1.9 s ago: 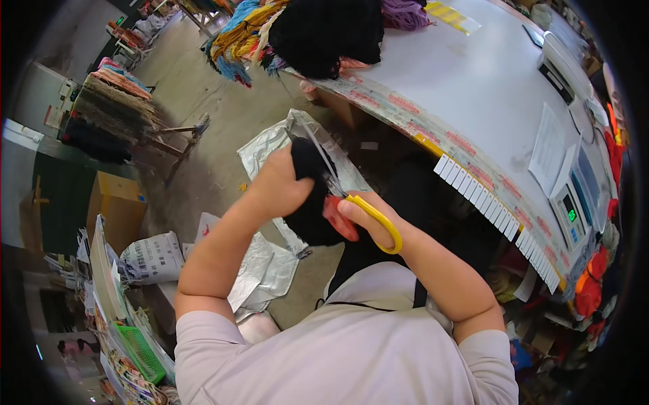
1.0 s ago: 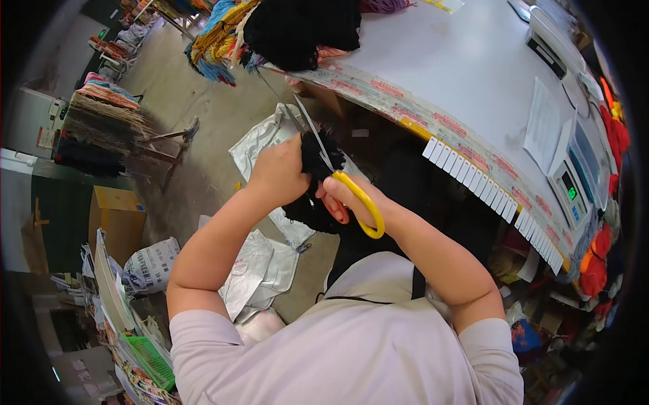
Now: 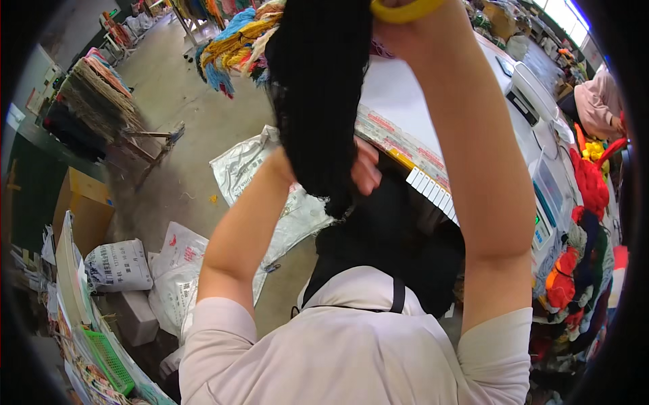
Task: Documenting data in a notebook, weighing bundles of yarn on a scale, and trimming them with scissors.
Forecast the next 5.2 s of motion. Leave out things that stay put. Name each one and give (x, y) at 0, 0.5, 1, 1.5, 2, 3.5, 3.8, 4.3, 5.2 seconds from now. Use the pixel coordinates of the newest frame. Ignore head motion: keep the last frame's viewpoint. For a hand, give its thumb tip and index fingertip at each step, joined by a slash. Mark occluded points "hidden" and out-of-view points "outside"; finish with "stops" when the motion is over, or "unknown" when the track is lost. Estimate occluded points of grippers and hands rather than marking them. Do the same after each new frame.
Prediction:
scissors with red and yellow handles: (401, 10) (392, 52) (363, 201) (368, 144) (342, 155) (380, 82) (308, 124) (322, 150) (387, 93)
black yarn bundle: (319, 91) (346, 146) (308, 179) (305, 183) (246, 123) (210, 160) (269, 166) (302, 157) (156, 162)
left hand: (298, 108)/(371, 142) (336, 216)/(355, 209) (275, 139)/(318, 154) (267, 142)/(314, 159) (117, 19)/(135, 8) (144, 113)/(190, 90) (220, 117)/(263, 94) (283, 117)/(310, 113) (105, 129)/(111, 118)
right hand: outside (365, 37)/(364, 42) (371, 214)/(355, 222) (373, 150)/(358, 177) (322, 189)/(325, 164) (359, 111)/(361, 96) (291, 148)/(295, 127) (314, 172)/(319, 146) (384, 107)/(391, 99)

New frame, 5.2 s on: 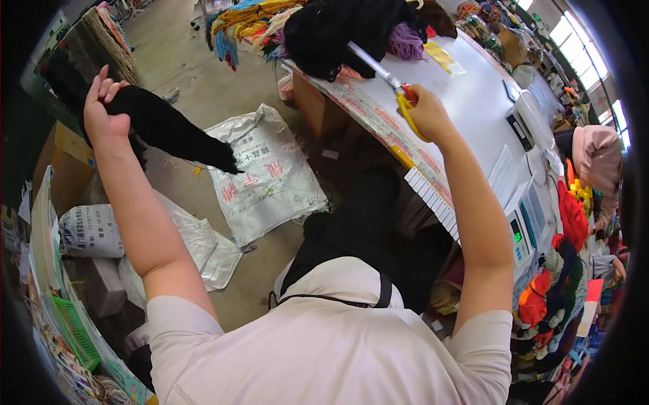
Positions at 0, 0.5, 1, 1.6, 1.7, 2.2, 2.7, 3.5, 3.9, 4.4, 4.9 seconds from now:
scissors with red and yellow handles: (400, 91) (358, 149) (508, 385) (478, 329) (457, 313) (448, 304) (466, 311) (464, 304) (462, 297) (456, 335) (461, 314)
black yarn bundle: (152, 119) (342, 171) (447, 316) (414, 251) (394, 242) (372, 230) (376, 225) (373, 231) (333, 221) (374, 211) hidden
left hand: (106, 75)/(114, 65) (344, 213)/(347, 212) (357, 283)/(379, 274) (323, 162)/(338, 151) (311, 168)/(323, 157) (317, 189)/(327, 178) (323, 190)/(331, 183) (333, 221)/(332, 208) (380, 243)/(382, 222) (360, 198)/(362, 177) (339, 26)/(318, 21)
right hand: (394, 103)/(402, 97) (324, 190)/(366, 156) (501, 371)/(508, 360) (469, 314)/(471, 320) (446, 300)/(447, 304) (445, 294)/(442, 289) (465, 299)/(459, 299) (458, 293)/(452, 294) (455, 288)/(450, 295) (462, 318)/(447, 330) (458, 344)/(445, 334)

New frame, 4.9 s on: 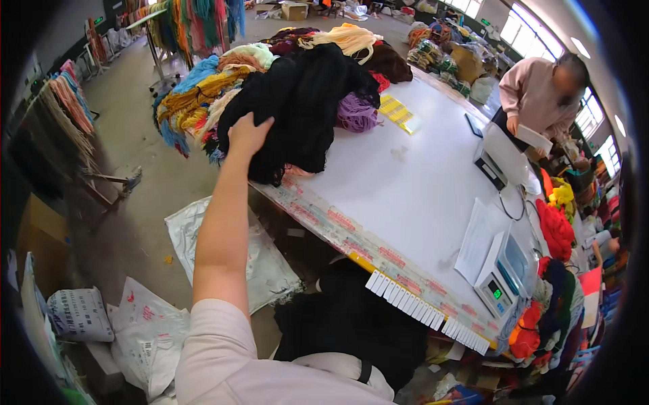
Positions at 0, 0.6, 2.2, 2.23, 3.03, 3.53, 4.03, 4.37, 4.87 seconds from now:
scissors with red and yellow handles: (447, 376) (440, 357) (297, 322) (295, 323) (293, 324) (298, 317) (321, 284) (288, 355) (278, 325)
black yarn bundle: (248, 116) (150, 108) (272, 293) (271, 297) (269, 293) (274, 303) (234, 319) (218, 296) (232, 287)
left hand: (275, 119)/(255, 113) (125, 51)/(144, 56) (266, 299)/(266, 245) (271, 305)/(264, 245) (266, 307)/(265, 288) (255, 303)/(256, 287) (226, 290)/(246, 234) (215, 262)/(232, 224) (227, 270)/(244, 241)
right hand: (453, 394)/(439, 387) (414, 370)/(429, 347) (298, 349)/(279, 321) (297, 357)/(279, 321) (293, 332)/(291, 348) (293, 321)/(295, 343) (290, 314)/(301, 301) (293, 365)/(280, 376) (295, 318)/(257, 350)

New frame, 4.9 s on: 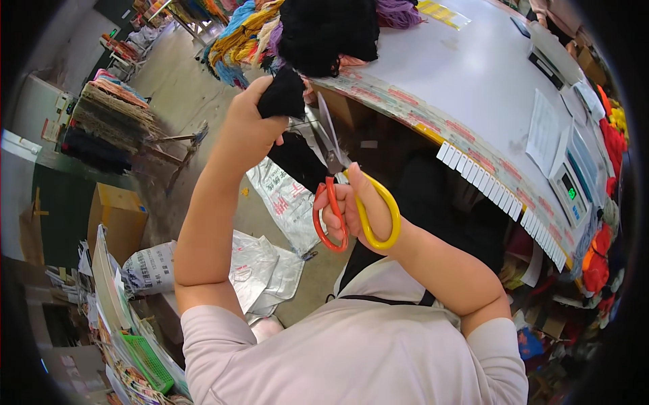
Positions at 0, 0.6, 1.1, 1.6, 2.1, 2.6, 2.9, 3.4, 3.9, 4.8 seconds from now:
scissors with red and yellow handles: (340, 172) (351, 161) (342, 68) outside (357, 168) (337, 179) (372, 118) (347, 161) (369, 149) (393, 152)
black yarn bundle: (290, 137) (301, 141) (280, 127) (335, 113) (291, 183) (312, 178) (312, 176) (243, 158) (275, 188) (334, 186)
left hand: (284, 118)/(298, 88) (295, 156)/(310, 118) (170, 1)/outside (328, 219)/(361, 188) (253, 155)/(303, 158) (278, 154)/(320, 167) (271, 139)/(309, 140) (126, 106)/(136, 85) (304, 185)/(298, 176) (354, 200)/(352, 192)
right hand: (357, 160)/(319, 210) (360, 161)/(345, 202) (229, 65)/(242, 27) outside (361, 199)/(350, 187) (356, 176)/(337, 210) (356, 136)/(364, 140) (333, 198)/(342, 176) (359, 151)/(356, 171) (383, 154)/(377, 171)

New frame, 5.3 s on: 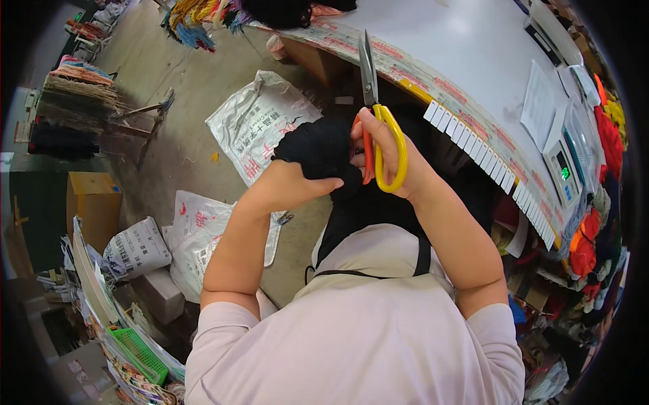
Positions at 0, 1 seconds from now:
scissors with red and yellow handles: (373, 107) (346, 177)
black yarn bundle: (319, 150) (248, 119)
left hand: (337, 171)/(337, 147) (275, 124)/(267, 106)
right hand: (366, 109)/(358, 135) (351, 186)/(342, 220)

